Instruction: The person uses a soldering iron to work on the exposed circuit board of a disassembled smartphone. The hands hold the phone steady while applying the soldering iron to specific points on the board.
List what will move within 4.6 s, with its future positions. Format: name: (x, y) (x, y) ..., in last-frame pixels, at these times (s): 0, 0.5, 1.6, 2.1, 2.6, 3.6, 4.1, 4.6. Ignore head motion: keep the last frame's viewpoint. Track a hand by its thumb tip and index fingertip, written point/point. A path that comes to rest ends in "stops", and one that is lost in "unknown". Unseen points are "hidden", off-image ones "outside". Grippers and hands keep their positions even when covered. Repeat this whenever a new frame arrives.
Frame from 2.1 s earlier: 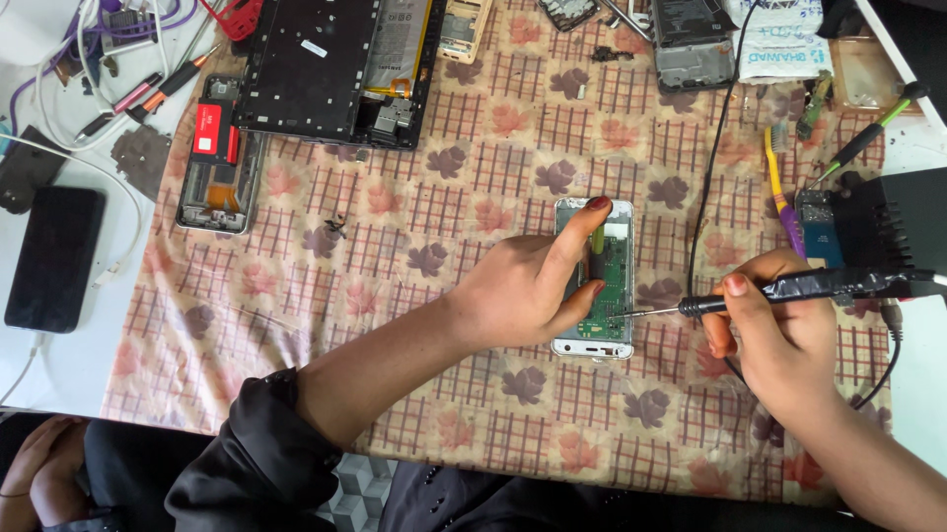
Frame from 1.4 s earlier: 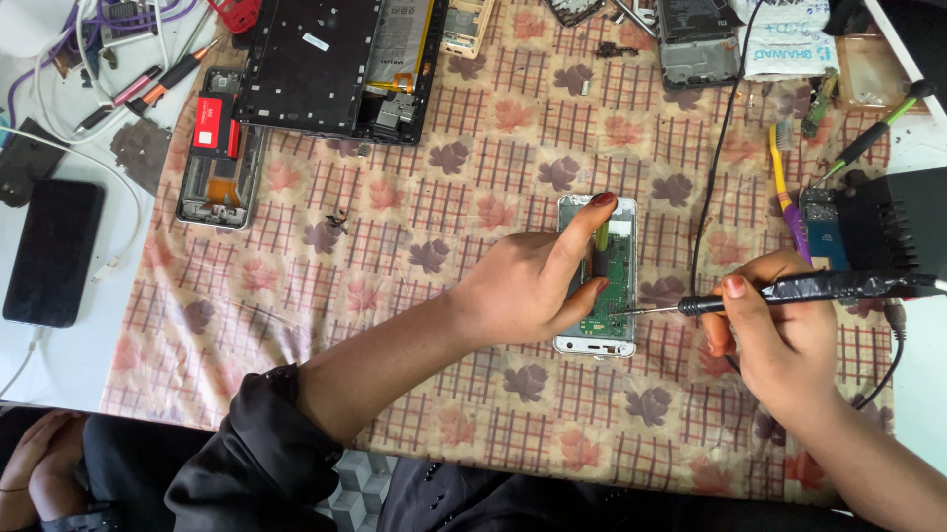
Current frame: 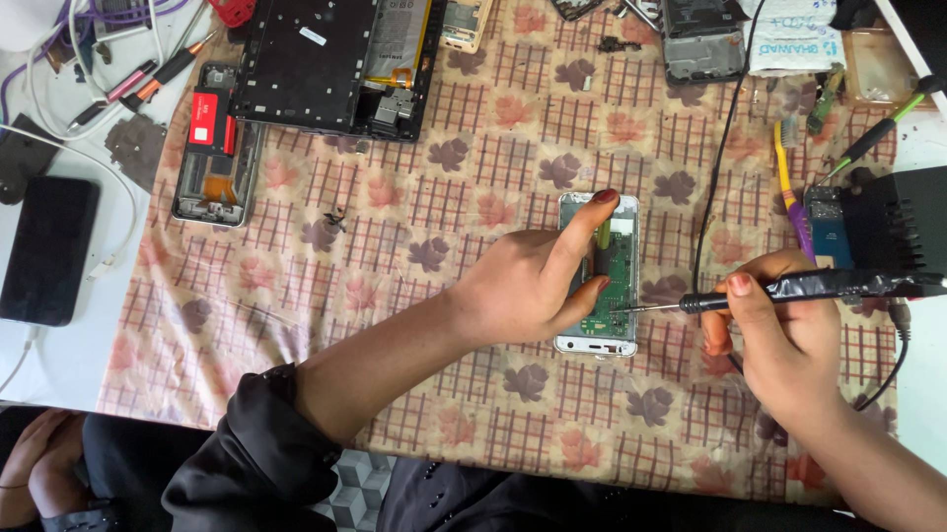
right hand: (739, 284)/(740, 293) (744, 282)/(745, 294) (736, 295)/(739, 298) (732, 294)/(734, 296) (756, 294)/(757, 295) (731, 302)/(737, 303) (730, 281)/(734, 292) (737, 277)/(746, 286)

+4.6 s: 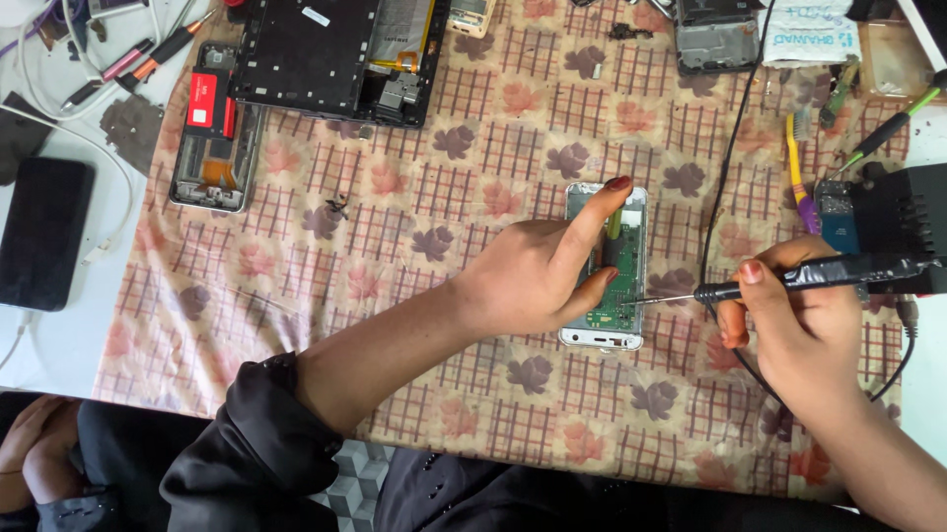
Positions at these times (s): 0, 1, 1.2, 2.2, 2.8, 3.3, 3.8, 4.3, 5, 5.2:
black soldering iron: (790, 279) (783, 329) (778, 340) (797, 286) (789, 314) (791, 311) (805, 283) (797, 288) (795, 298) (799, 302)
right hand: (750, 272)/(758, 281) (728, 318)/(744, 312) (722, 322)/(735, 315) (754, 281)/(759, 287) (737, 307)/(748, 305) (738, 307)/(753, 301) (767, 277)/(770, 284) (753, 285)/(759, 287) (750, 293)/(757, 295) (750, 298)/(758, 297)

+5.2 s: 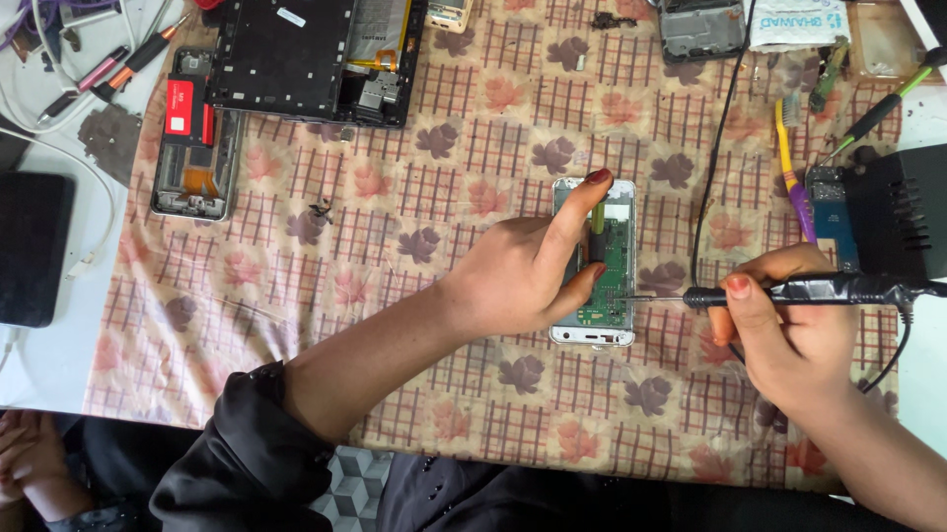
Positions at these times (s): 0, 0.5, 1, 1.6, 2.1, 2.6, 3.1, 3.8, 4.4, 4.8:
black soldering iron: (784, 291) (781, 290) (780, 293) (781, 285) (779, 289) (775, 295) (775, 301) (770, 315) (773, 312) (781, 314)
right hand: (736, 289)/(744, 287) (736, 287)/(743, 286) (735, 292)/(737, 293) (738, 284)/(743, 283) (734, 289)/(738, 288) (730, 292)/(732, 291) (727, 297)/(731, 296) (717, 312)/(724, 302) (726, 311)/(731, 304) (736, 308)/(741, 301)

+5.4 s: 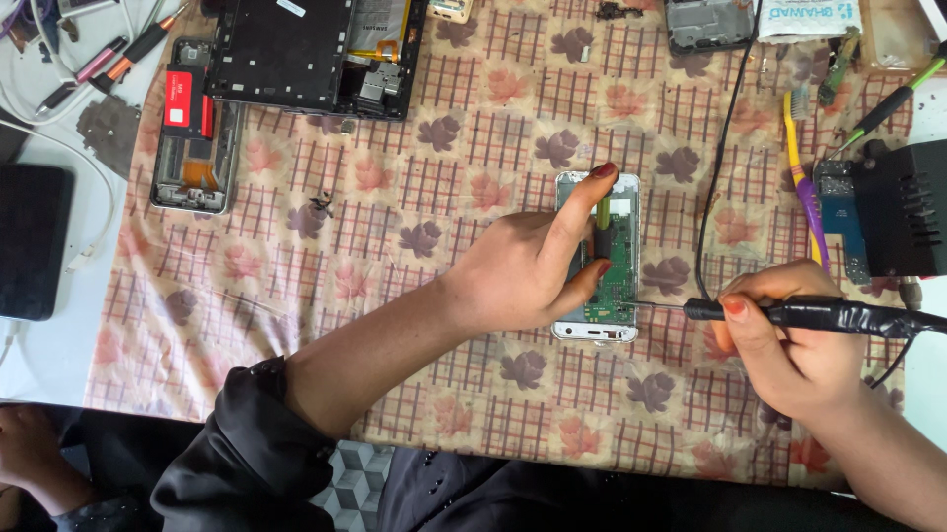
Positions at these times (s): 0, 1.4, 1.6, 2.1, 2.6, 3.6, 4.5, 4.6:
black soldering iron: (784, 312) (801, 285) (800, 283) (793, 291) (796, 288) (757, 365) (790, 300) (789, 299)
left hand: (601, 268)/(599, 168) (601, 271)/(608, 186) (601, 271)/(608, 186) (601, 270)/(614, 200) (606, 266)/(613, 196) (608, 266)/(612, 188) stops
right hand: (732, 309)/(739, 304) (763, 276)/(774, 268) (759, 274)/(766, 265) (749, 283)/(755, 271) (750, 279)/(761, 271) (697, 335)/(717, 330) (750, 290)/(751, 277) (749, 292)/(756, 275)

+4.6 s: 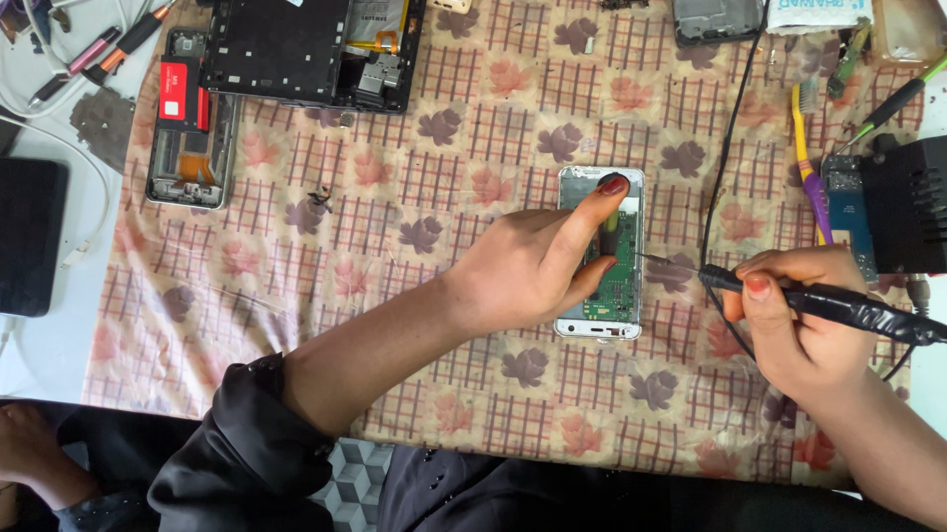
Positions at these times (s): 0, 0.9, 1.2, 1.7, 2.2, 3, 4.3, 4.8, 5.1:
black soldering iron: (793, 297) (789, 308) (785, 317) (789, 309) (787, 310) (771, 291) (776, 297) (768, 297) (768, 300)
left hand: (609, 260)/(613, 179) (607, 260)/(611, 180) (607, 259)/(611, 181) (608, 260)/(612, 180) (605, 261)/(612, 182) (595, 267)/(609, 192) (589, 272)/(606, 200) stops
right hand: (752, 289)/(760, 272) (741, 288)/(735, 306) (736, 294)/(739, 334) (741, 288)/(735, 324) (741, 291)/(734, 318) (728, 281)/(739, 272) (735, 281)/(743, 272) (721, 285)/(718, 291) (721, 287)/(717, 295)

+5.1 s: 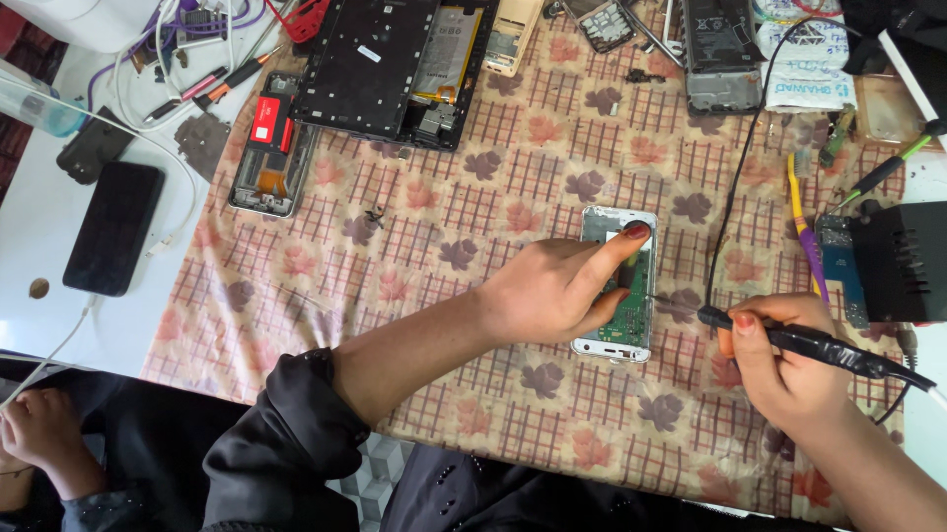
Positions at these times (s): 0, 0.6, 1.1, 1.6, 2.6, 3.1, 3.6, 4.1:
left hand: (617, 294)/(635, 229) (618, 296)/(638, 227) (618, 297)/(636, 230) (617, 299)/(635, 230) (618, 302)/(635, 248) (621, 305)/(634, 258) (618, 302)/(627, 252) (616, 298)/(620, 239)
right hand: (737, 321)/(733, 331) (745, 320)/(751, 311) (734, 319)/(742, 314) (744, 305)/(757, 311) (727, 318)/(740, 315) (725, 328)/(736, 323) (726, 326)/(743, 321) (734, 327)/(745, 320)

